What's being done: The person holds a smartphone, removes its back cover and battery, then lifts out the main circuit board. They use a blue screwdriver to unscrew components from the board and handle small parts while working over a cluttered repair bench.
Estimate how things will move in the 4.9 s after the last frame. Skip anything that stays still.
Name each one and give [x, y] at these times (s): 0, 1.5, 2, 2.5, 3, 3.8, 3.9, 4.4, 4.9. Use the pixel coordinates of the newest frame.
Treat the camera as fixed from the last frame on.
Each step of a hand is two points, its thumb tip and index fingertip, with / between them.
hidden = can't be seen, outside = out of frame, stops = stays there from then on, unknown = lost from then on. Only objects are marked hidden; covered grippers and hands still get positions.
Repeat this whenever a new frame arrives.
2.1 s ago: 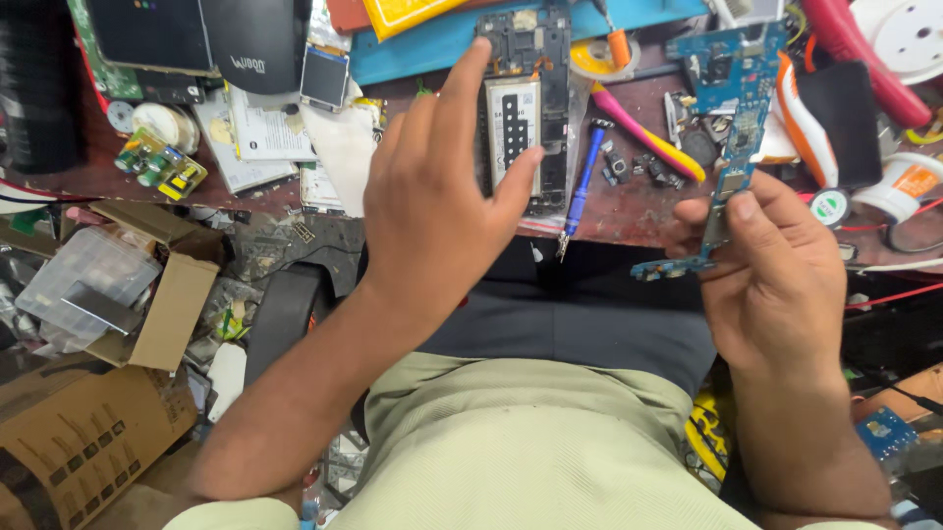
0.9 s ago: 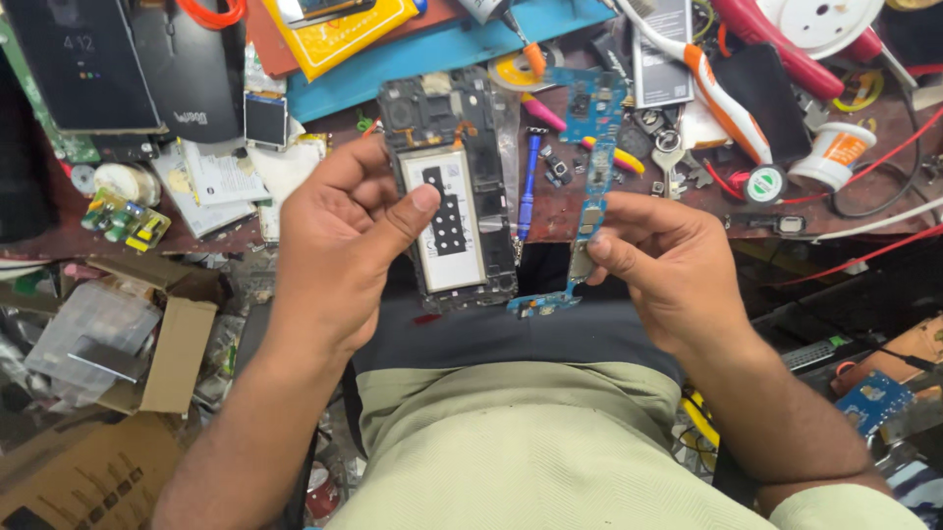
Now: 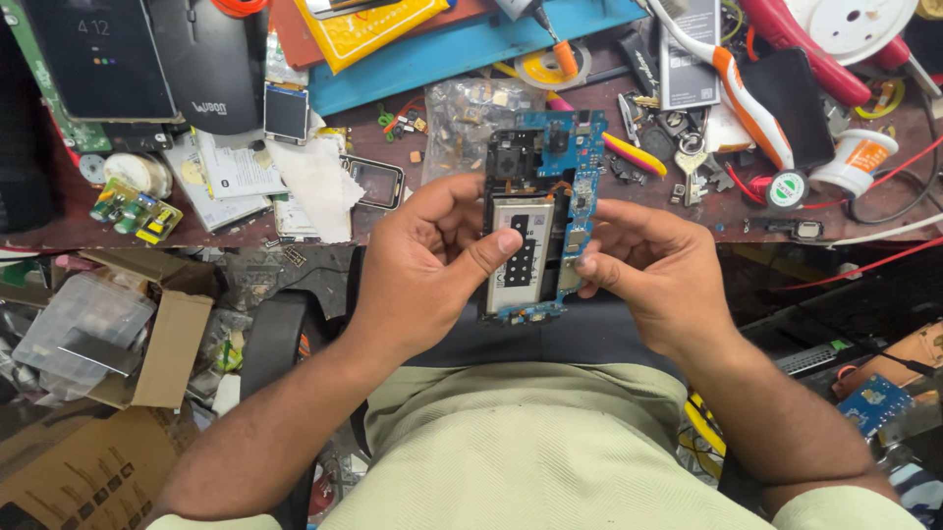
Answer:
smartphone chassis with silver battery: [528, 225] [567, 252] [577, 335] [582, 376] [573, 382] [568, 380] [568, 380] [566, 373] [519, 297]
blue phone main circuit board: [576, 211] [594, 254] hidden hidden hidden hidden hidden hidden [549, 285]
left hand: [514, 238]/[509, 185] [524, 267]/[511, 210] [532, 409]/[542, 401] [581, 448]/[640, 469] [600, 455]/[647, 469] [589, 459]/[641, 477] [589, 460]/[646, 482] [574, 464]/[626, 482] [491, 284]/[499, 237]
right hand: [586, 263]/[586, 209] [581, 294]/[585, 258] [588, 345]/[590, 300] [580, 357]/[585, 322] [560, 365]/[574, 331] [561, 369]/[571, 331] [557, 366]/[569, 330] [552, 357]/[563, 324] [555, 324]/[554, 289]

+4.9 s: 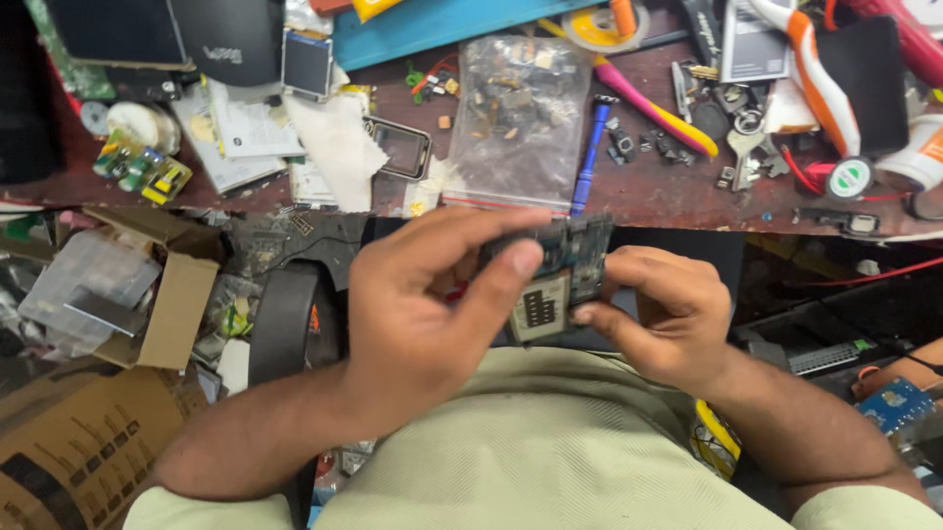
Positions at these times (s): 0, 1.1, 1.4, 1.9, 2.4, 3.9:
smartphone chassis with silver battery: [548, 280] [525, 229] [538, 247] [538, 239] [531, 248] [641, 159]
blue phone main circuit board: [582, 268] [552, 210] [564, 229] [575, 229] [569, 240] [683, 154]
left hand: [524, 265]/[535, 213] [457, 157]/[470, 131] [482, 176]/[496, 149] [551, 241]/[522, 156] [546, 236]/[513, 175] [573, 262]/[599, 215]
right hand: [580, 310]/[583, 273] [589, 319]/[572, 235] [588, 326]/[569, 238] [577, 323]/[576, 243] [566, 324]/[571, 250] [684, 257]/[665, 167]

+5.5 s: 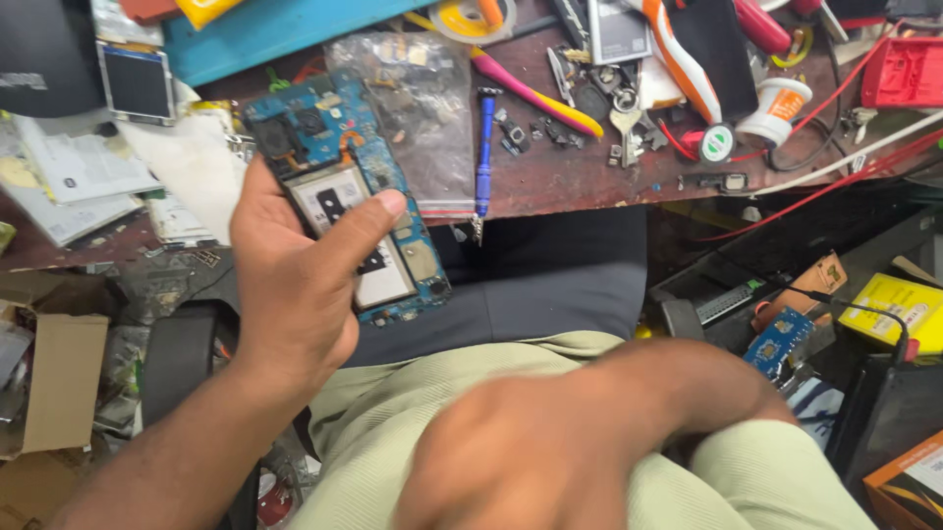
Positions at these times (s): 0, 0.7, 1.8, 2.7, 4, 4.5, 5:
smartphone chassis with silver battery: [349, 202] [412, 226] [350, 195] [384, 204] [462, 224] stops
blue phone main circuit board: [380, 183] [444, 212] [387, 176] [419, 190] [489, 209] stops
blue precision screwdriver: [483, 162] [483, 162] [479, 161] [634, 133] [620, 202] [636, 217] [652, 237]
left hand: [392, 205]/[343, 149] [450, 226]/[418, 181] [402, 190]/[351, 133] [433, 211]/[286, 81] [506, 270]/[495, 248] [509, 275]/[499, 253] [498, 267]/[493, 241]
right hand: outside [524, 180]/[535, 175] [480, 155]/[495, 90] [637, 142]/[716, 93] [650, 194]/[733, 149] [653, 215]/[750, 176] [668, 237]/[799, 234]

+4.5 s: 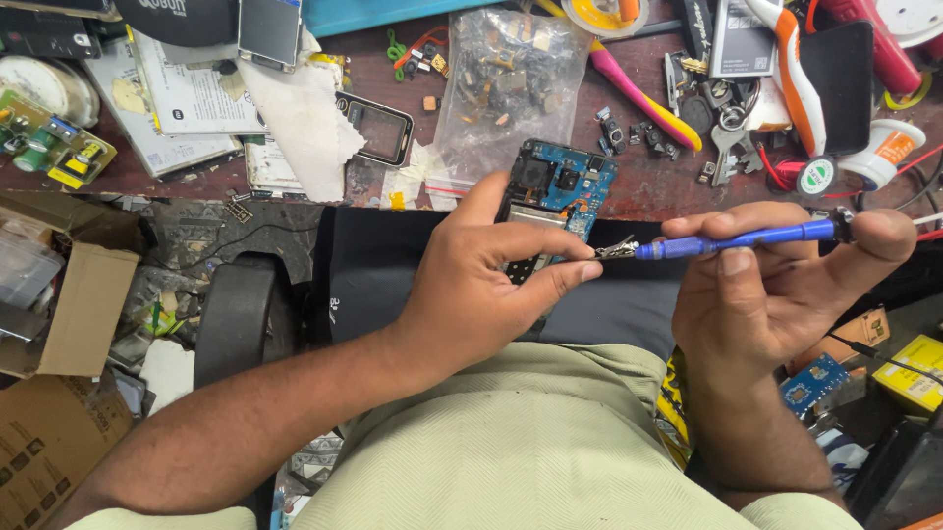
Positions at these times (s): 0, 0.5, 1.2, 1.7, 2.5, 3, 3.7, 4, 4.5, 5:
smartphone chassis with silver battery: [550, 221] [546, 222] [557, 235] [560, 241] [564, 253] [557, 254] [551, 253] [558, 267] [529, 232] [521, 221]
blue phone main circuit board: [581, 212] [578, 214] [584, 230] [588, 237] [590, 248] [582, 251] [578, 248] [589, 254] [558, 220] [551, 212]
blue precision screwdriver: [729, 240] [755, 262] [701, 284] [683, 300] [685, 303] [680, 292] [674, 272] [694, 270] outside outside
left hand: [586, 277]/[579, 254] [575, 268]/[575, 241] [563, 281]/[579, 262] [568, 286]/[582, 273] [567, 299]/[581, 284] [560, 300]/[574, 286] [558, 293]/[573, 281] [570, 299]/[581, 285] [555, 249]/[565, 225] [550, 232]/[554, 211]
right hand: [733, 241]/[848, 218] [753, 265]/[903, 284] [688, 275]/[774, 331] [660, 285]/[756, 352] [682, 342]/[756, 370] [691, 331]/[763, 341] [675, 297]/[780, 284] [698, 279]/[815, 265] outside outside

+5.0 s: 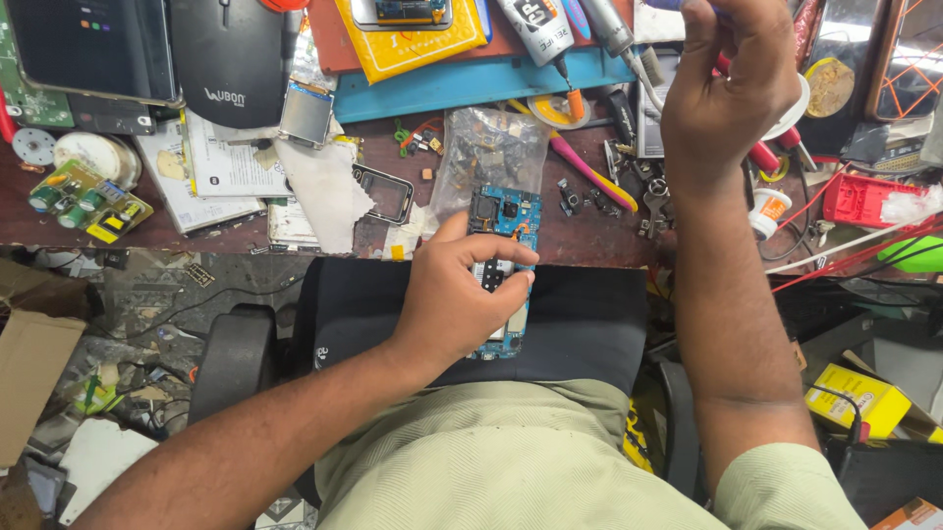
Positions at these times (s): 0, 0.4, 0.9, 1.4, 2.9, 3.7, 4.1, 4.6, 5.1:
smartphone chassis with silver battery: [500, 271] [499, 266] [483, 237] [485, 232] [489, 233] [471, 176] [476, 181] [482, 184] [490, 188]
blue phone main circuit board: [525, 262] [524, 256] [513, 229] [515, 220] [517, 222] [503, 167] [507, 173] [510, 175] [516, 179]
blue precision screwdriver: [675, 3] [727, 22] [642, 206] [644, 219] [664, 235] [649, 322] [603, 322] [591, 319] [577, 327]
left hand: [524, 279]/[527, 262] [531, 269]/[528, 252] [538, 257]/[519, 218] [530, 254]/[518, 234] [542, 270]/[519, 231] [482, 272]/[388, 114] [480, 275]/[400, 123] [480, 271]/[406, 130] [484, 275]/[419, 134]
right hand: [698, 4]/outside [768, 18]/[812, 4] [688, 200]/[719, 188] [686, 215]/[726, 195] [711, 245]/[736, 230] [648, 331]/[771, 344] [596, 334]/[675, 345] [585, 333]/[654, 347] [563, 355]/[621, 355]

